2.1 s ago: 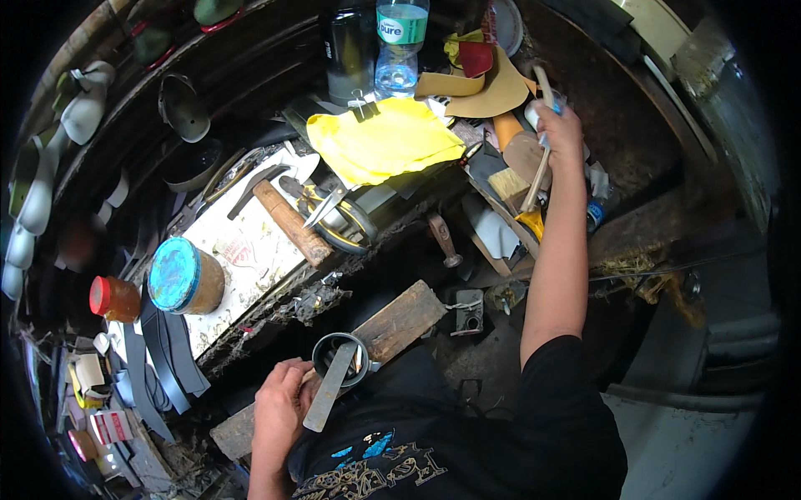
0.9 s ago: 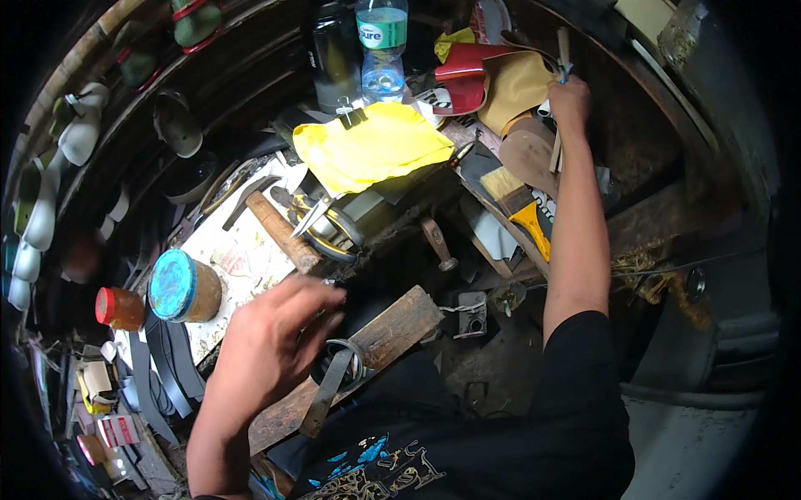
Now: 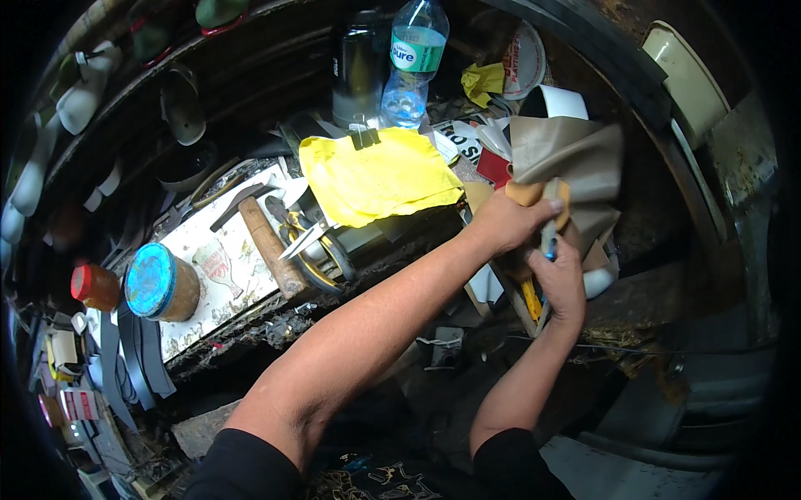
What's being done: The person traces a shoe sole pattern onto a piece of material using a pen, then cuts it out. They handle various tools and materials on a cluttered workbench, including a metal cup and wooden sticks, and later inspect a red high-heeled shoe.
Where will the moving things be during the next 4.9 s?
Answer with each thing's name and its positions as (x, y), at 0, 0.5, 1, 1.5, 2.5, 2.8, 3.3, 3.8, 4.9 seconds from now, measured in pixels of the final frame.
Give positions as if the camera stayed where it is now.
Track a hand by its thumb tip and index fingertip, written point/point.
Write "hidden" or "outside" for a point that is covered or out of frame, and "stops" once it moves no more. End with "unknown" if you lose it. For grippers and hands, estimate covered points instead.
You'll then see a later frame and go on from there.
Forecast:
bundle of wooden sticks with a blue pen: (549, 256) (496, 153) (507, 142) (514, 140) (529, 138) (527, 116) (483, 171) (516, 144) (553, 153)
tan leather sheet: (563, 169) (574, 246) (586, 253) stops
left hand: (559, 210)/(538, 191) (535, 276)/(533, 263) (441, 323)/(462, 293) (331, 442)/(335, 381) (255, 447)/(240, 401) (253, 439)/(245, 406) (250, 440)/(240, 408) (248, 440)/(235, 408) (252, 434)/(240, 400)
right hand: (532, 250)/(532, 243) (501, 179)/(506, 166) (511, 148)/(516, 149) (543, 128)/(546, 133) (530, 135)/(534, 131) (506, 108)/(510, 102) (460, 167)/(466, 156) (498, 144)/(500, 147) (520, 142)/(519, 134)

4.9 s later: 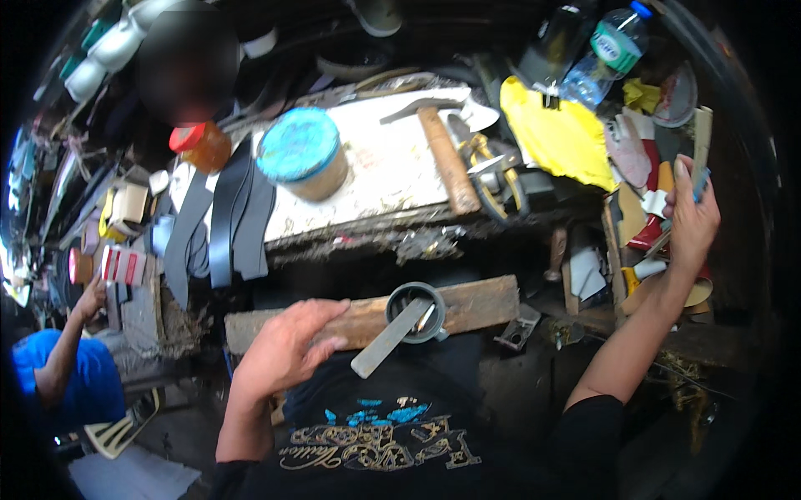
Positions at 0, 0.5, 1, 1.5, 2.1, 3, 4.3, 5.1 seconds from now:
bundle of wooden sticks with a blue pen: (695, 187) (479, 315) (456, 329) (512, 297) (456, 148) (393, 141) (379, 259) (363, 284)
metal cup with a flat file in it: (416, 312) (416, 312) (406, 315) (420, 257) (389, 84) (349, 97) stops
red leather piece: (653, 231) (653, 231) (653, 231) (653, 231) (653, 231) (653, 231) (653, 231) (680, 224)
left hand: (340, 344)/(343, 304) (366, 343)/(363, 290) (404, 335)/(397, 280) (418, 296)/(380, 215) (349, 252)/(304, 208) (325, 174)/(268, 109) (386, 232)/(401, 242) (392, 281)/(392, 282)
right hand: (676, 166)/(674, 159) (457, 313)/(461, 296) (439, 335)/(447, 338) (495, 270)/(490, 281) (441, 97)/(434, 110) (377, 99)/(373, 109) (409, 308)/(419, 291) (666, 210)/(668, 203)

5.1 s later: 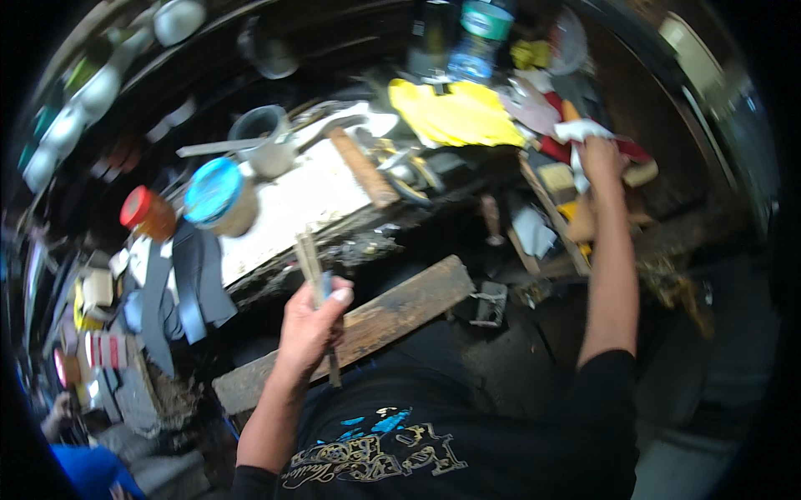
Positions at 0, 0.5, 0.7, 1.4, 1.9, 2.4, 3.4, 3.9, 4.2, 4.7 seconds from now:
bundle of wooden sticks with a blue pen: (320, 300) (343, 311) (269, 348) (220, 394) (303, 332) (447, 237) (508, 142) (515, 123) (524, 136) (472, 123)
red leather piece: (601, 150) (565, 159) (565, 159) (565, 159) (565, 159) (562, 145) (540, 135) (529, 129) (547, 134) (488, 86)
tan leather sheet: (595, 215) (595, 215) (595, 215) (595, 215) (595, 215) (595, 215) (580, 170) (562, 154) (566, 150) (524, 128)
slim grey pen: hidden hidden hidden (215, 379) (309, 321) (455, 243) hidden hidden hidden hidden
left hand: (344, 289)/(346, 291) (356, 320)/(362, 315) (278, 348)/(290, 339) (220, 375)/(226, 366) (326, 330)/(333, 323) (469, 260)/(461, 246) (543, 140)/(527, 141) (524, 139)/(516, 126) (542, 153)/(532, 135) (487, 109)/(481, 102)
right hand: (584, 143)/(584, 137) (378, 107)/(372, 97) (374, 106)/(363, 91) (180, 305)/(166, 292) (514, 265)/(523, 245) (577, 163)/(595, 142) (600, 179)/(604, 174) (588, 154)/(600, 148) (570, 145)/(572, 143) (585, 177)/(601, 176)

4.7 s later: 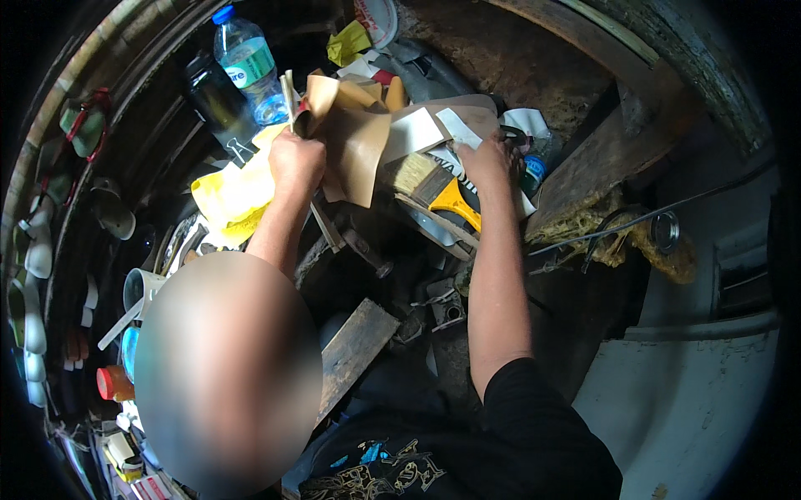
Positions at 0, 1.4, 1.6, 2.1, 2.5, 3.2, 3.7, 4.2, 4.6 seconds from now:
bundle of wooden sticks with a blue pen: (307, 162) (307, 172) (307, 175) (311, 183) (318, 186) (307, 203) (293, 241) stops
tan leather sheet: (350, 140) (331, 149) (328, 152) (304, 139) (309, 149) (270, 162) (256, 199) (245, 203) (246, 202)
dark grey leather roll: (425, 70) (421, 55) (422, 49) (336, 101) (340, 123) (295, 122) (275, 156) (265, 165) (256, 160)
orange leather strip: hidden (396, 90) (396, 90) (396, 90) (396, 90) (347, 122) (332, 152) (324, 159) (326, 159)
left hand: (312, 141)/(308, 134) (311, 142)/(299, 148) (308, 142)/(298, 151) (312, 119)/(319, 133) (321, 119)/(319, 124) (301, 134)/(310, 140) (285, 169)/(281, 170) (280, 176)/(280, 180) (284, 176)/(283, 179)
right hand: (462, 141)/(483, 126) (443, 78)/(463, 60) (436, 46)/(456, 27) (354, 130)/(362, 103) (414, 134)/(412, 112) (330, 157)/(319, 142) (452, 98)/(459, 86) (434, 98)/(439, 83) (462, 51)/(466, 47)

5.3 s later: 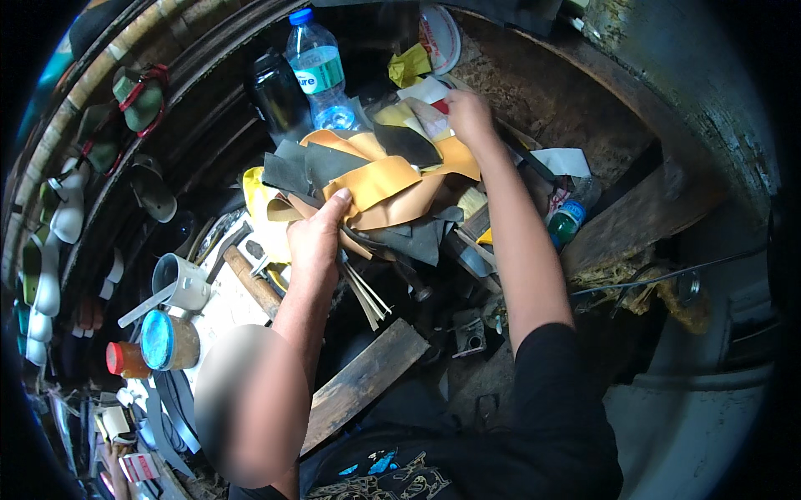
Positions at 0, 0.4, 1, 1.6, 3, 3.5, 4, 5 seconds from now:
bundle of wooden sticks with a blue pen: (340, 262) (344, 264) (341, 258) (355, 255) (347, 253) (348, 254) (349, 250) (369, 246)
tan leather sheet: (307, 206) (302, 210) (304, 204) (304, 198) (316, 203) (316, 204) (318, 205) (326, 182)
dark grey leather roll: (315, 169) (313, 169) (305, 166) (308, 157) (395, 233) (399, 239) (402, 239) (409, 239)
orange leather strip: (382, 179) (385, 178) (440, 163) (434, 176) (425, 189) (451, 177) (416, 203) (430, 193)
pink patterned insole piece: (444, 92) (452, 78) (359, 161) (363, 165) (334, 135) (334, 136) (336, 133) (347, 112)
black curved sole-shaped piece: (494, 117) (494, 117) (494, 117) (494, 117) (362, 166) (365, 165) (361, 165) (366, 144)
left hand: (345, 192)/(340, 194) (345, 192)/(341, 193) (342, 185)/(347, 194) (351, 191)/(344, 188) (347, 182)/(330, 177) (349, 188)/(335, 181) (348, 186)/(333, 178) (367, 164)/(354, 161)
right hand: (457, 108)/(453, 97) (455, 88)/(462, 78) (381, 224)/(368, 182) (429, 121)/(430, 114) (423, 112)/(421, 97) (483, 114)/(484, 113) (436, 142)/(433, 125) (544, 141)/(544, 143)

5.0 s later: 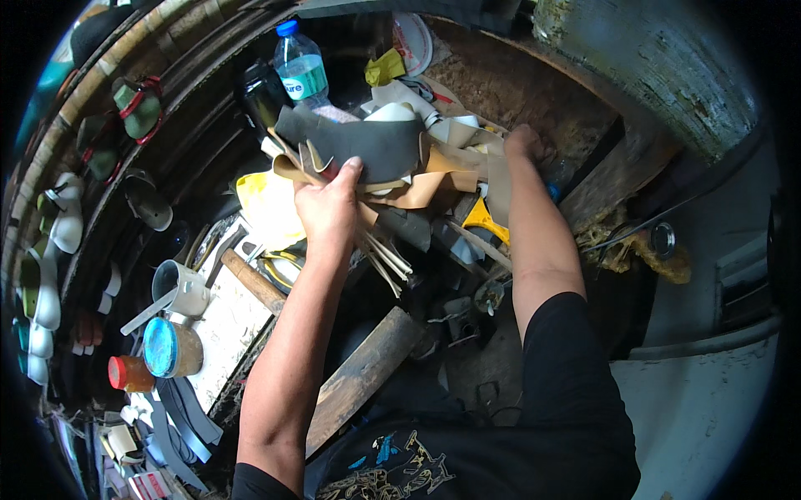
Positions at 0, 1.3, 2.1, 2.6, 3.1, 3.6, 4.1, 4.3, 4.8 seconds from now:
bundle of wooden sticks with a blue pen: (360, 237) (377, 213) (395, 221) (350, 243) (365, 279) (425, 241) (411, 173) (406, 149) hidden
yellow cloth with a binder clip: (272, 207) (272, 207) (272, 207) (272, 207) (272, 207) (272, 207) (288, 215) (266, 176) (458, 112)
red leather piece: hidden hidden (369, 140) (458, 124) (447, 109) stops
tan leather sheet: (319, 177) (348, 136) (395, 138) (449, 121) (500, 108) (500, 108) (500, 108) (500, 108) hidden
dark grey leather roll: (398, 225) hidden (514, 153) (514, 153) (514, 153) (514, 153) (514, 153) (514, 153) hidden
orange leather strip: (413, 185) (479, 167) hidden hidden hidden hidden hidden hidden hidden
black curved sole-shaped piece: (353, 141) (399, 119) hidden hidden hidden hidden hidden hidden hidden
slim grey pen: hidden hidden hidden hidden hidden (336, 252) (297, 384) (289, 420) hidden
left hand: (354, 160)/(341, 160) (388, 126)/(389, 137) (409, 154)/(410, 172) (352, 176)/(368, 198) (319, 205)/(359, 225) (348, 251)/(358, 273) (324, 416)/(330, 424) (299, 422)/(309, 426) (326, 425)/(339, 420)
right hand: (517, 130)/(517, 133) (407, 170)/(423, 126) (437, 166)/(434, 135) (490, 103)/(518, 91) (391, 268)/(406, 249) (437, 259)/(437, 249) (318, 217)/(312, 202) (313, 171)/(307, 166) (472, 121)/(476, 116)

